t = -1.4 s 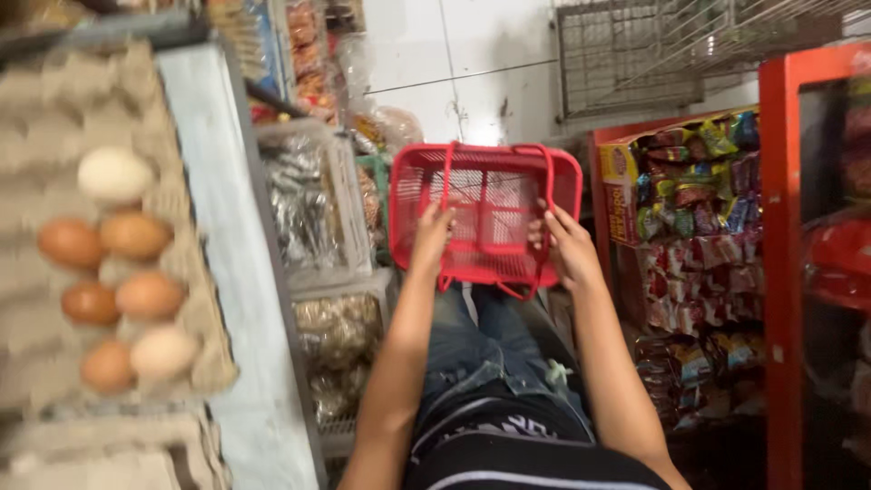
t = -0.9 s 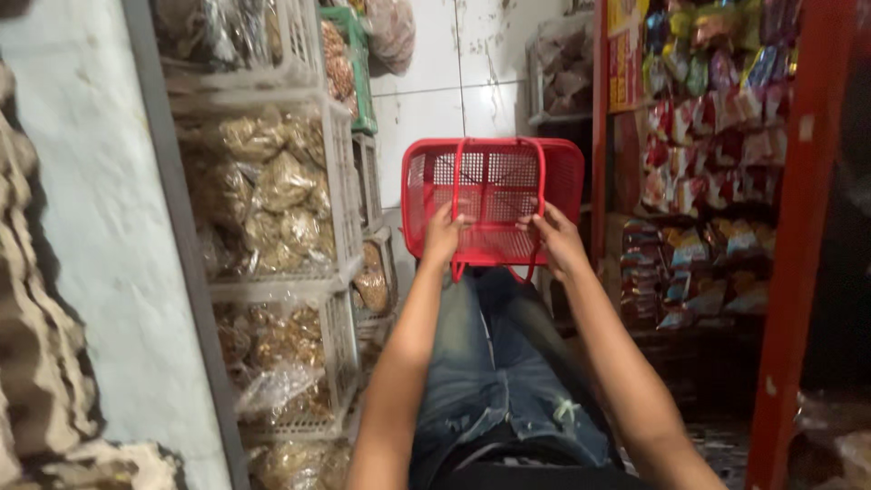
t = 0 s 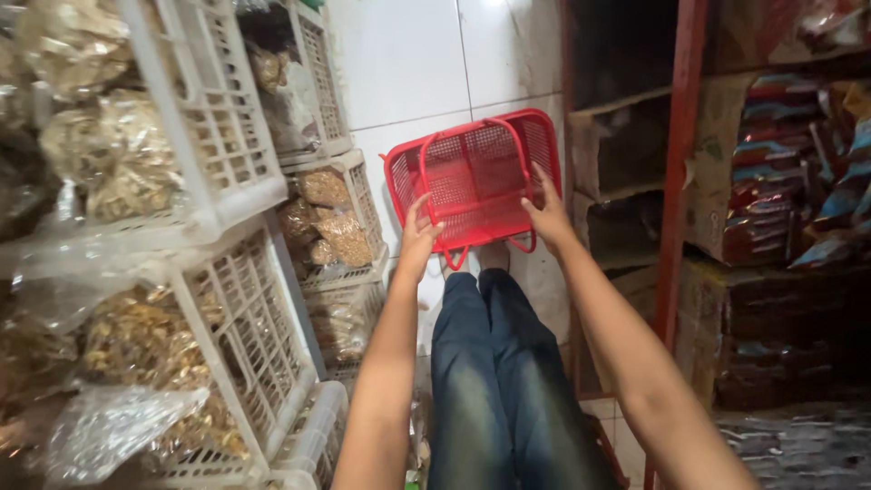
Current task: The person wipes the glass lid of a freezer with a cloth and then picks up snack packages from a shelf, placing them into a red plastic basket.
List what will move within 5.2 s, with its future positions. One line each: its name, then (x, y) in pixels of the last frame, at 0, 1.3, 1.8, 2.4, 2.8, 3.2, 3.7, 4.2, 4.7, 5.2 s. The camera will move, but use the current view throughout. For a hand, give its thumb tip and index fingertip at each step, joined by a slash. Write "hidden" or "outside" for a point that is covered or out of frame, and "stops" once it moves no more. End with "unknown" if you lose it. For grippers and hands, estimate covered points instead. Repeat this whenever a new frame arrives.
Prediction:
cardboard box of snack packets: (783, 170) (787, 166) (776, 180) (732, 189) (718, 186) (622, 224) (528, 253) (486, 256) (468, 257) (468, 238)
left hand: (442, 226)/(429, 198) (649, 192)/(672, 143) (676, 149)/(698, 101) (739, 91)/(737, 76) (673, 126)/(696, 100) (524, 212)/(549, 188) (411, 278)/(424, 252) (399, 283)/(402, 262) (394, 271)/(395, 255) (418, 196)/(420, 198)
right hand: (522, 201)/(532, 165) (721, 224)/(733, 227) (677, 254)/(684, 254) (684, 283)/(679, 272) (652, 286)/(655, 266) (577, 332)/(578, 318) (516, 360)/(515, 347) (508, 337)/(505, 328) (492, 323)/(487, 319) (519, 256)/(507, 262)

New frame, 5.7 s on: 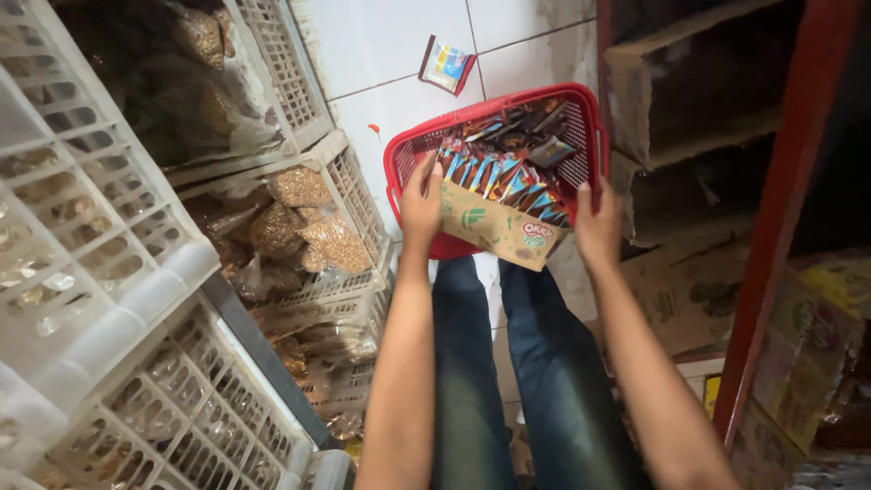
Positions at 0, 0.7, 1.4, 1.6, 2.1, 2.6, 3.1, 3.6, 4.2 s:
left hand: (438, 168)/(432, 152) (442, 118)/(429, 81) (429, 101)/(402, 64) (425, 100)/(407, 70) (470, 178)/(442, 144) (518, 148)/(505, 114) (508, 148)/(495, 119) (528, 143)/(510, 115) (524, 153)/(506, 111)
right hand: (583, 186)/(596, 175) (482, 118)/(481, 73) (453, 82)/(425, 73) (455, 74)/(449, 49) (494, 166)/(484, 134) (521, 148)/(515, 116) (523, 169)/(519, 139) (539, 135)/(534, 112) (535, 143)/(550, 113)

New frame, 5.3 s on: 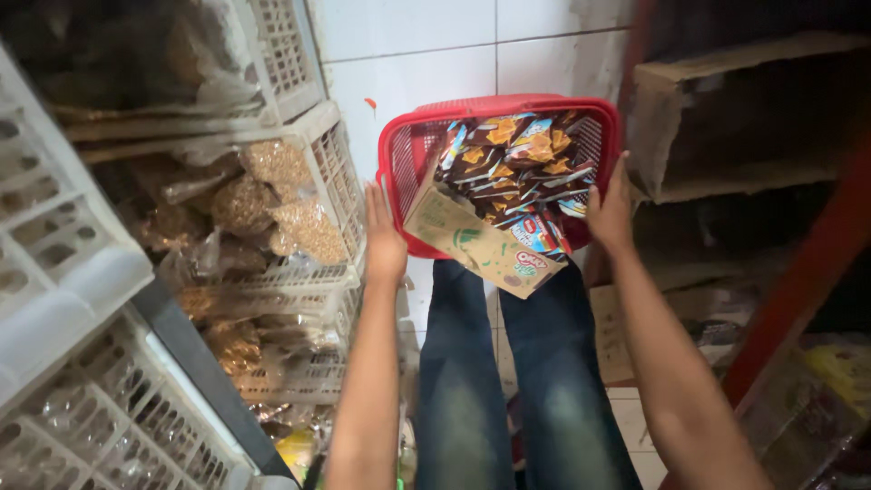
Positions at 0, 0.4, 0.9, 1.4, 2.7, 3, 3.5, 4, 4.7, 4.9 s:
red plastic basket: (498, 174) (501, 178) (493, 186) (492, 193) (469, 309) (632, 44) hidden hidden hidden hidden
cardboard box of snack packets: (490, 225) (490, 225) (486, 227) (489, 234) (490, 397) hidden hidden hidden hidden hidden
left hand: (388, 225)/(373, 182) (389, 223)/(371, 191) (430, 231)/(397, 215) (438, 229)/(408, 234) (416, 429)/(410, 395) unknown
right hand: (593, 187)/(628, 152) (599, 199)/(637, 162) (557, 245)/(589, 190) (546, 267)/(586, 199) (610, 477)/outside unknown

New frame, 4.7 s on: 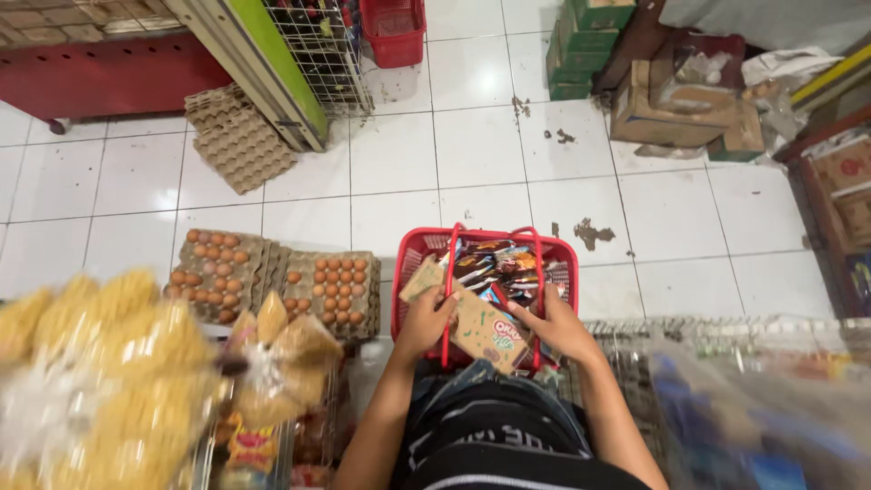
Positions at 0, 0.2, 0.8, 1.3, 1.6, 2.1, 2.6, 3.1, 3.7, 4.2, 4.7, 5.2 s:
red plastic basket: (485, 291) (481, 203) (369, 71) (190, 86) (81, 99) outside outside outside outside outside outside outside
cardboard box of snack packets: (476, 316) (477, 220) (382, 89) (210, 93) (105, 99) outside outside outside outside outside outside outside
left hand: (457, 294)/(456, 296) (454, 201)/(454, 207) (349, 104)/(353, 115) (177, 102)/(182, 112) (67, 127)/(89, 126) outside outside outside outside outside outside outside
right hand: (516, 304)/(533, 294) (518, 212)/(532, 209) (400, 56)/(404, 46) (212, 61)/(216, 56) (93, 62)/(94, 65) outside outside outside outside outside outside outside

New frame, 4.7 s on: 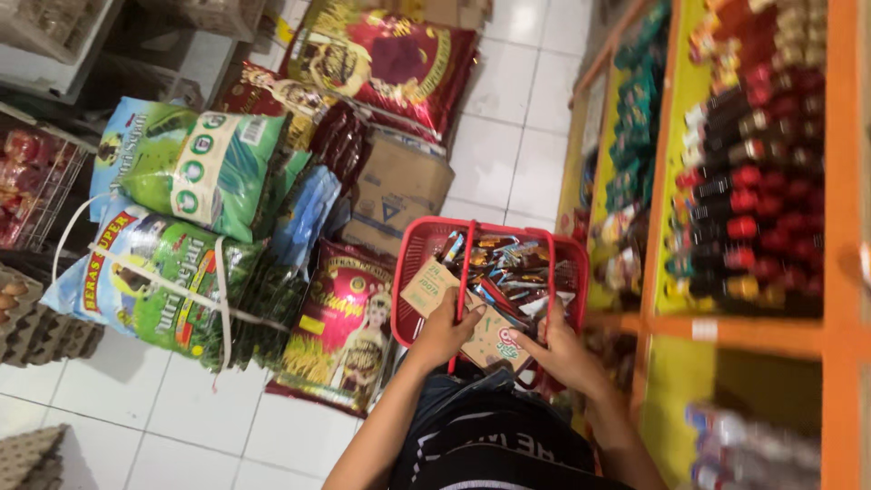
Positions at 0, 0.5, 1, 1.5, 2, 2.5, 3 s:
red plastic basket: (491, 291) (490, 112) outside outside outside outside outside
cardboard box of snack packets: (479, 318) (479, 133) outside outside outside outside outside
left hand: (482, 310)/(468, 299) (481, 124)/(469, 129) outside outside outside outside outside
right hand: (513, 333)/(542, 291) (516, 140)/(539, 106) outside outside outside outside outside

